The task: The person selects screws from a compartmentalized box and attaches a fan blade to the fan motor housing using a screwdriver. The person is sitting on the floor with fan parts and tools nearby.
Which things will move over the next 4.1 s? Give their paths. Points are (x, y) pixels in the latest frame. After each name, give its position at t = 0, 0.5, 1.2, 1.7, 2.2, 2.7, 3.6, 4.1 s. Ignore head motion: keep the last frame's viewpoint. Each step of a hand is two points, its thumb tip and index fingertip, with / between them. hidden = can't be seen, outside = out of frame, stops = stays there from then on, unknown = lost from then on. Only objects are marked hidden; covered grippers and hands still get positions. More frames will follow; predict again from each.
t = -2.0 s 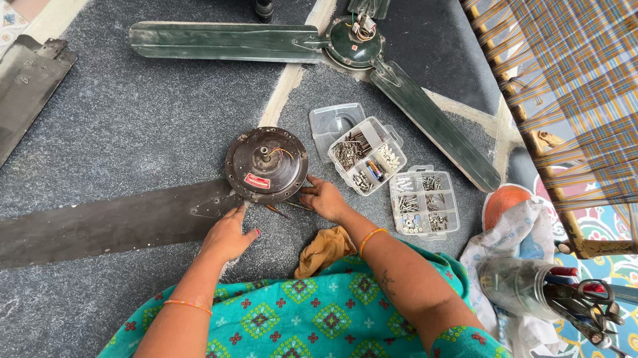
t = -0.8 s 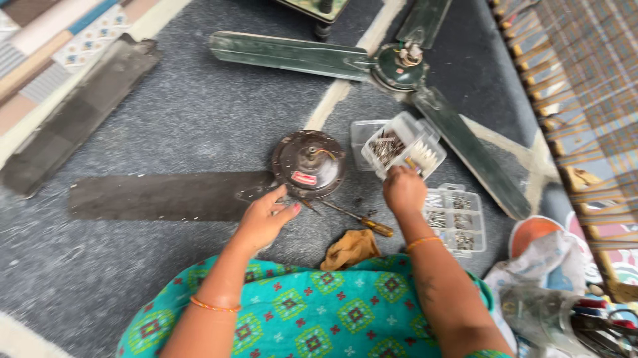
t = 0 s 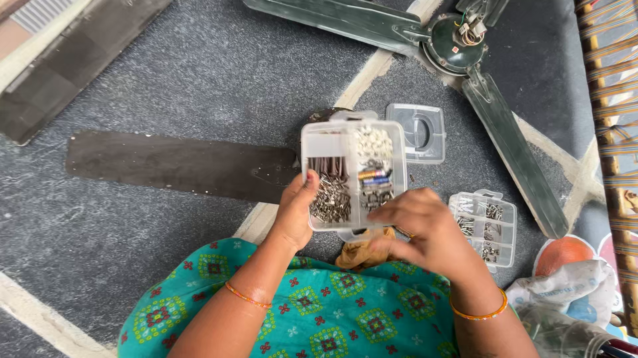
clear compartment tray with nails, screws and white clips: (354, 175) (381, 204) stops
left hand: (311, 172)/(331, 168) (334, 193)/(351, 200) (331, 190)/(353, 194) (332, 190)/(352, 192) (331, 189)/(353, 192) (333, 188)/(351, 191) (332, 193)/(350, 195) (334, 194)/(343, 205)
right hand: (376, 238)/(376, 219) (369, 216)/(357, 204) (371, 227)/(359, 215) (366, 236)/(341, 225) (364, 235)/(344, 222) (363, 232)/(347, 224) (358, 240)/(336, 227) (351, 231)/(341, 215)

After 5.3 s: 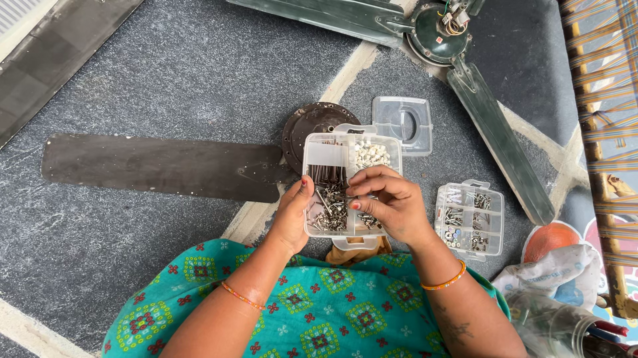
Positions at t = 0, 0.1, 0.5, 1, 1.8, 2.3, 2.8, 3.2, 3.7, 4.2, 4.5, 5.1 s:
clear compartment tray with nails, screws and white clips: (352, 185) (349, 181) (263, 131) (269, 133) (270, 133) (269, 132) (269, 132) (271, 134) (279, 135) (286, 137) (316, 153) (346, 179)
small dark screws: (350, 198) hidden hidden hidden hidden hidden hidden hidden hidden (370, 148) (407, 140) hidden
left hand: (304, 181)/(328, 177) (300, 177)/(322, 174) (212, 146)/(236, 126) (219, 147)/(244, 128) (220, 146)/(247, 130) stops
right hand: (355, 204)/(354, 194) (365, 192)/(366, 184) (384, 156)/(383, 151) (358, 168)/(358, 162) (356, 174)/(354, 166) (353, 175)/(353, 167) (357, 178)/(354, 167) (354, 179)/(353, 168) (353, 174)/(355, 168) (390, 146)/(387, 146) (426, 122)/(416, 122) (378, 157)/(352, 155)

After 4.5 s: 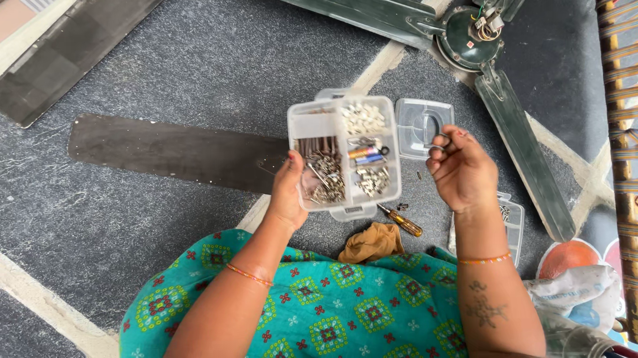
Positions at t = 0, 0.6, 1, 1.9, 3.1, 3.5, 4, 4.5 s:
clear compartment tray with nails, screws and white clips: (344, 154) (372, 182) (377, 187) stops
small dark screws: (437, 147) hidden hidden (380, 183) hidden hidden hidden (370, 192)
left hand: (291, 155)/(315, 144) (324, 173)/(344, 173) (331, 178)/(347, 183) (334, 181)/(346, 188) (325, 177)/(345, 182) (329, 178)/(345, 184) (336, 182)/(340, 193) (331, 180)/(346, 185)
right hand: (459, 131)/(447, 130) (409, 163)/(382, 159) (348, 207)/(349, 191) (391, 182)/(384, 169) (364, 222)/(347, 199) (373, 203)/(369, 194) (364, 209)/(364, 208) (377, 194)/(371, 201)

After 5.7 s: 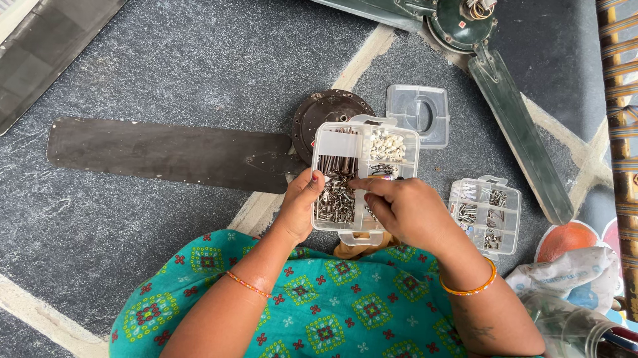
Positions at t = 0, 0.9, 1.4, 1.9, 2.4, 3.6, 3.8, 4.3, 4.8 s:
clear compartment tray with nails, screws and white clips: (364, 178) (366, 176) (360, 175) (361, 179) (358, 178) (346, 173) (343, 167) (374, 168) (436, 190)
clear six-compartment tray with screws, wall plugs and buttons: (483, 217) (483, 217) (483, 217) (483, 217) (483, 217) (483, 217) (483, 217) (493, 199) outside
left hand: (318, 173)/(336, 173) (313, 173)/(328, 177) (304, 169)/(330, 162) (309, 172)/(329, 163) (304, 170)/(328, 163) (305, 179)/(318, 161) (303, 174)/(316, 162) (342, 176)/(343, 169) (413, 194)/(409, 188)
right hand: (371, 200)/(354, 185) (384, 187)/(374, 175) (415, 171)/(408, 159) (433, 160)/(427, 150) (425, 163)/(420, 155) (580, 172)/(573, 166) (512, 213)/(528, 219) (486, 204)/(496, 215) (600, 166)/(594, 189)

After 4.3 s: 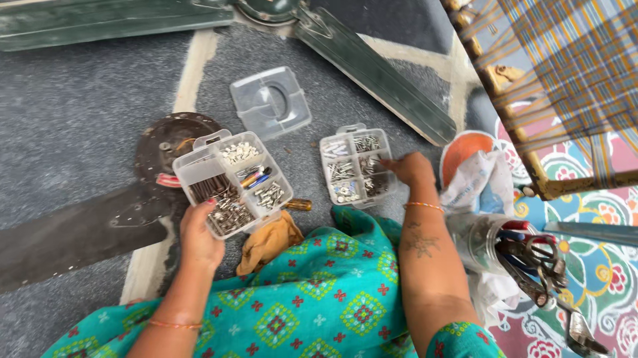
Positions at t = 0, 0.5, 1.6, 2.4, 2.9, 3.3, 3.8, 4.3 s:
clear compartment tray with nails, screws and white clips: (233, 184) (312, 176) (362, 178) stops
clear six-compartment tray with screws, wall plugs and buttons: (358, 167) (407, 87) (156, 254) (114, 247) (142, 242) (140, 244) (138, 249) (115, 255)
left hand: (210, 203)/(212, 194) (297, 187)/(296, 181) (139, 234)/(176, 200) (102, 248)/(149, 211) (134, 245)/(167, 215) (140, 244)/(172, 217) (153, 241)/(179, 217) (140, 240)/(169, 218)
right hand: (382, 163)/(398, 168) (435, 98)/(443, 120) (257, 175)/(272, 180) (234, 172)/(230, 163) (230, 178)/(223, 172) (214, 205)/(211, 196) (215, 206)/(218, 199) (210, 201)/(211, 197)

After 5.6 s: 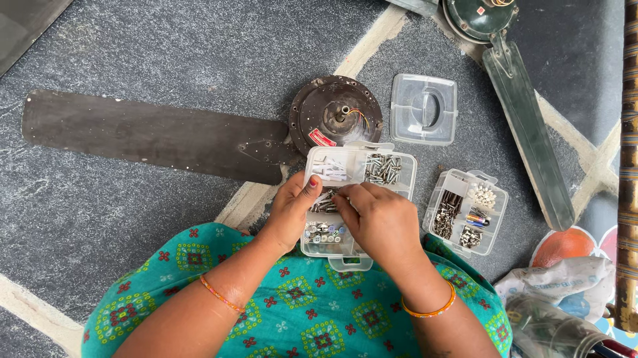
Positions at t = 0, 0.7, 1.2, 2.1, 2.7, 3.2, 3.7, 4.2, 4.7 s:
clear six-compartment tray with screws, wall plugs and buttons: (359, 203) (359, 205) (360, 205) (358, 198) (352, 197) (342, 190) (298, 147) (298, 148) (315, 163)
small dark screws: hidden hidden hidden hidden hidden (429, 168) (419, 174) (410, 178) (402, 182)
left hand: (314, 179)/(331, 178) (319, 179)/(337, 178) (320, 181)/(338, 178) (307, 170)/(332, 172) (296, 169)/(325, 167) (285, 165)/(315, 158) (232, 142)/(267, 124) (233, 144)/(267, 126) (253, 154)/(283, 138)
right hand: (336, 199)/(344, 197) (337, 212)/(333, 198) (338, 211)/(334, 200) (364, 195)/(361, 185) (421, 174)/(423, 167) (495, 134)/(438, 126) (432, 153)/(436, 136) (406, 182)/(401, 171) (420, 155)/(423, 149)

